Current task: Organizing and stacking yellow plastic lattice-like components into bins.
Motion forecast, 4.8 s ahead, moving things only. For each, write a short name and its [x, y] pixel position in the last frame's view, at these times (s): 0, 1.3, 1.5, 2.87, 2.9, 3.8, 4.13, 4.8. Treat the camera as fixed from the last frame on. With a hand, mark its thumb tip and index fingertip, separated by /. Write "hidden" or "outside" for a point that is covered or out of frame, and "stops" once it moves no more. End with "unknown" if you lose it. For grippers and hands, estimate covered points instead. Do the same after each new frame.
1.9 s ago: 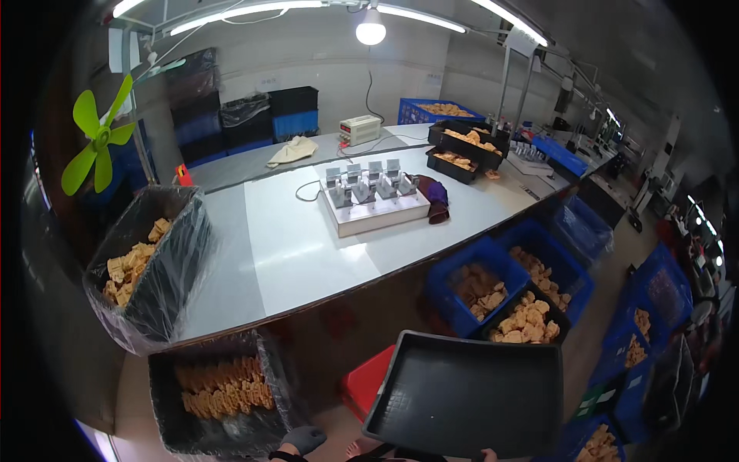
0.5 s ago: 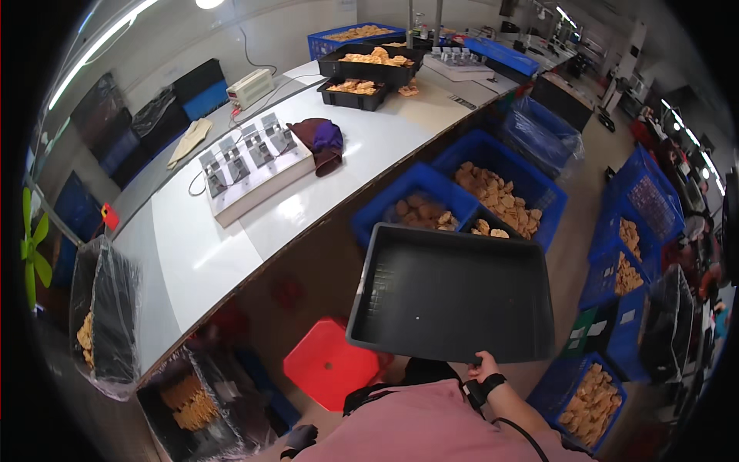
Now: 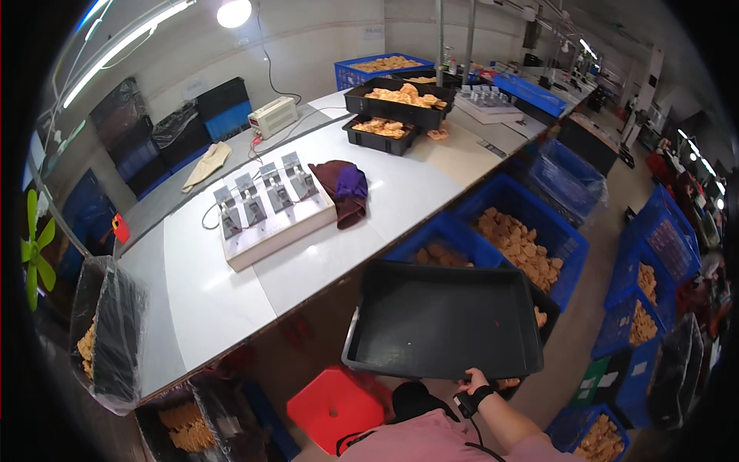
empty black plastic tray: [445, 321] [458, 275] stops
left hand: outside/[317, 458] [397, 303]/[395, 300] [402, 298]/[399, 296] [395, 200]/[392, 176] stops
right hand: [467, 369]/[464, 372] [406, 286]/[398, 292] [411, 283]/[407, 289] [451, 210]/[454, 203] [453, 205]/[456, 198] [446, 136]/[447, 133] [446, 133]/[450, 127] [448, 127]/[447, 125]

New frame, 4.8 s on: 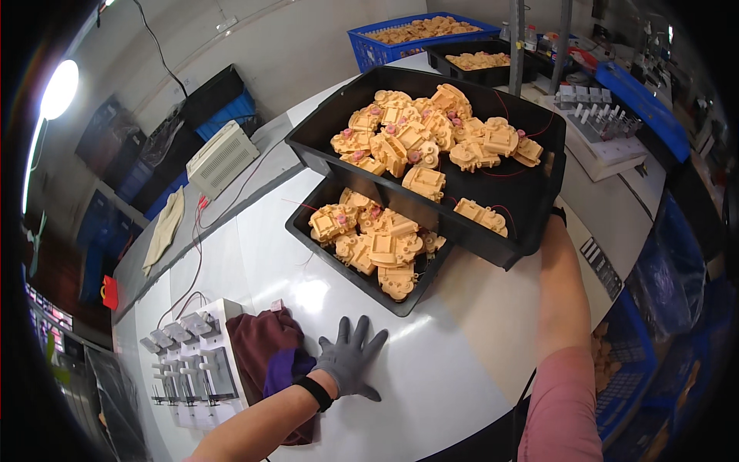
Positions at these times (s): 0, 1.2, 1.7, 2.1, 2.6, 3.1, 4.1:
yellow plastic component: hidden [426, 385] [434, 401] [427, 432] outside hidden hidden
yellow plastic component: hidden [448, 351] [470, 370] outside outside hidden hidden
left hand: [377, 397]/[382, 333] [379, 390]/[384, 321] [420, 421]/[433, 392] [414, 450]/[430, 426] outside unknown
right hand: [520, 177]/[519, 166] [439, 374]/[453, 357] [466, 376]/[480, 350] outside/[468, 461] outside unknown

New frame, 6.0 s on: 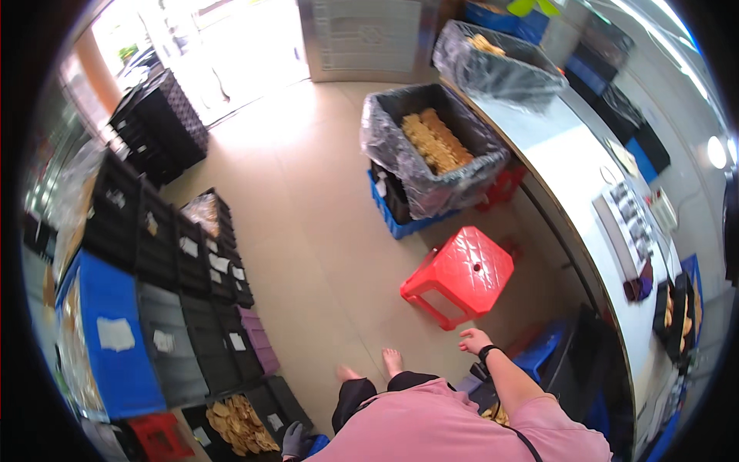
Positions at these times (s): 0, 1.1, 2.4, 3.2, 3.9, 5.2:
plastic-lined black bin of loose yellow components: [499, 66] [499, 66] [499, 66] [497, 62] [507, 70] [519, 85]
left hand: [299, 425]/[301, 426] [284, 284]/[288, 284] [332, 206]/[327, 209] [447, 112]/[442, 105] [480, 79]/[468, 73] [492, 85]/[492, 86]
right hand: [462, 342]/[460, 336] [449, 306]/[444, 304] [518, 241]/[512, 241] [528, 86]/[528, 79] [551, 117]/[548, 112] [519, 83]/[514, 76]

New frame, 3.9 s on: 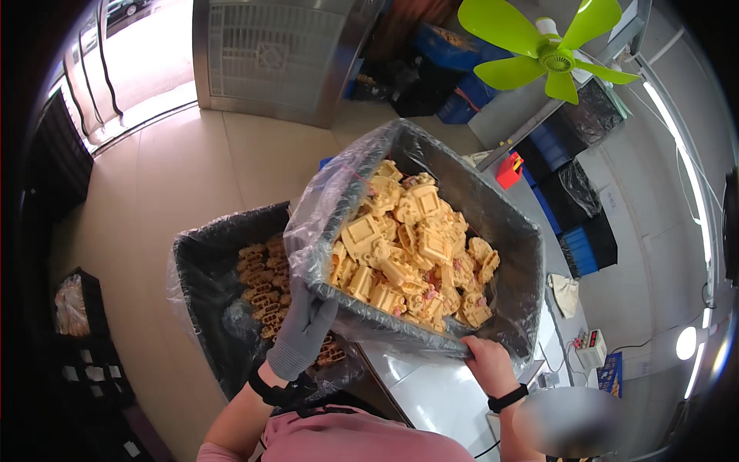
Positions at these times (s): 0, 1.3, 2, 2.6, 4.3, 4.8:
plastic-lined black bin of loose yellow components: [418, 248] [435, 269] stops
yellow plastic component: hidden [336, 366] [308, 388] [267, 392] [217, 395] [222, 404]
yellow plastic component: hidden [431, 272] [343, 373] [291, 378] [235, 386] [242, 395]
yellow plastic component: hidden hidden hidden hidden [252, 387] [275, 397]
left hand: [332, 305]/[317, 267] [335, 374]/[344, 348] [293, 370]/[320, 363] [252, 370]/[264, 340] [199, 376]/[218, 352] [196, 376]/[237, 355]
right hand: [465, 357]/[466, 343] [428, 293]/[430, 258] [364, 389]/[342, 374] [421, 243]/[431, 218] [260, 396]/[241, 355] [301, 393]/[279, 341]

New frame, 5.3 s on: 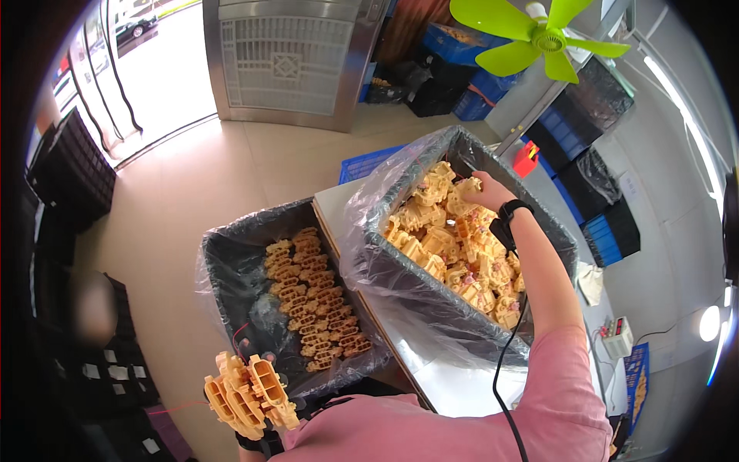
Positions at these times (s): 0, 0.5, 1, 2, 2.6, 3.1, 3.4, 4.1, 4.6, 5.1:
yellow plastic component: [225, 404] [247, 393] [223, 396] [229, 398] [256, 381] [254, 345] [265, 333] [279, 373] [273, 356] [267, 336]
yellow plastic component: [242, 393] [257, 379] [225, 388] [244, 371] [263, 352] [261, 323] [277, 320] [286, 364] [283, 338] [283, 338]
yellow plastic component: [270, 392] [297, 373] [265, 380] [275, 381] [297, 378] [279, 348] [285, 345] [288, 377] [281, 371] [281, 371]
yellow plastic component: [465, 194] [487, 196] [295, 397] [313, 346] [305, 365] [287, 353] [292, 355] [294, 370] [294, 370] [317, 300]
left hand: [207, 389]/[237, 341] [224, 366]/[254, 347] [201, 368]/[231, 350] [217, 367]/[241, 353] [256, 356]/[281, 359] [261, 321]/[272, 324] [284, 313]/[282, 320] [289, 358]/[288, 362] [278, 381]/[281, 374] [270, 329]/[273, 322]
right hand: [464, 199]/[474, 174] [499, 206]/[503, 188] [336, 383]/[300, 363] [329, 361]/[304, 334] [310, 362]/[307, 357] [305, 356]/[289, 332] [307, 360]/[299, 338] [297, 363]/[296, 358] [307, 369]/[302, 363] [319, 313]/[327, 305]

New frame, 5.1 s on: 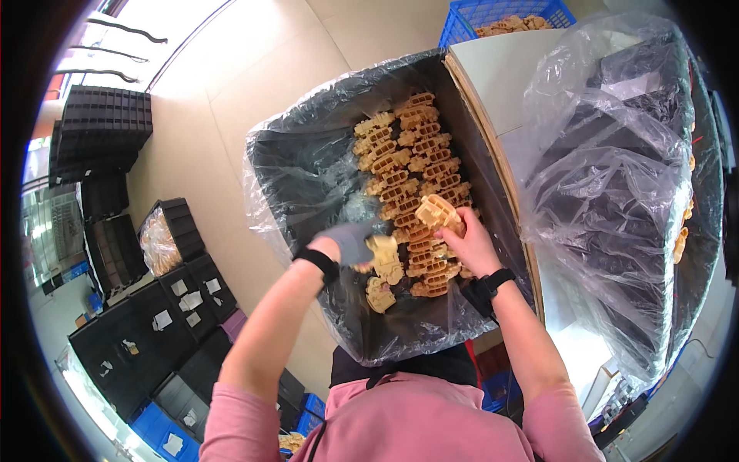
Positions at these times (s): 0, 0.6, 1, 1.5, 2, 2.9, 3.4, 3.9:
yellow plastic component: [363, 261] [322, 155] [329, 143] [307, 148] stops
yellow plastic component: [388, 260] [388, 260] [388, 260] [388, 260] [388, 260] [387, 276] [352, 204] [323, 186]
yellow plastic component: [440, 215] [327, 173] [328, 162] [317, 164] stops
left hand: [368, 256]/[371, 238] [310, 167]/[306, 152] [318, 160]/[320, 149] [280, 182]/[258, 154] [285, 186]/[277, 155] [287, 184]/[281, 154] stops
right hand: [441, 232]/[451, 217] [342, 168]/[337, 160] [338, 154]/[335, 146] [329, 151]/[326, 145] [340, 150]/[338, 143] [391, 271]/[388, 260] [363, 208]/[382, 189] [351, 188]/[343, 170]

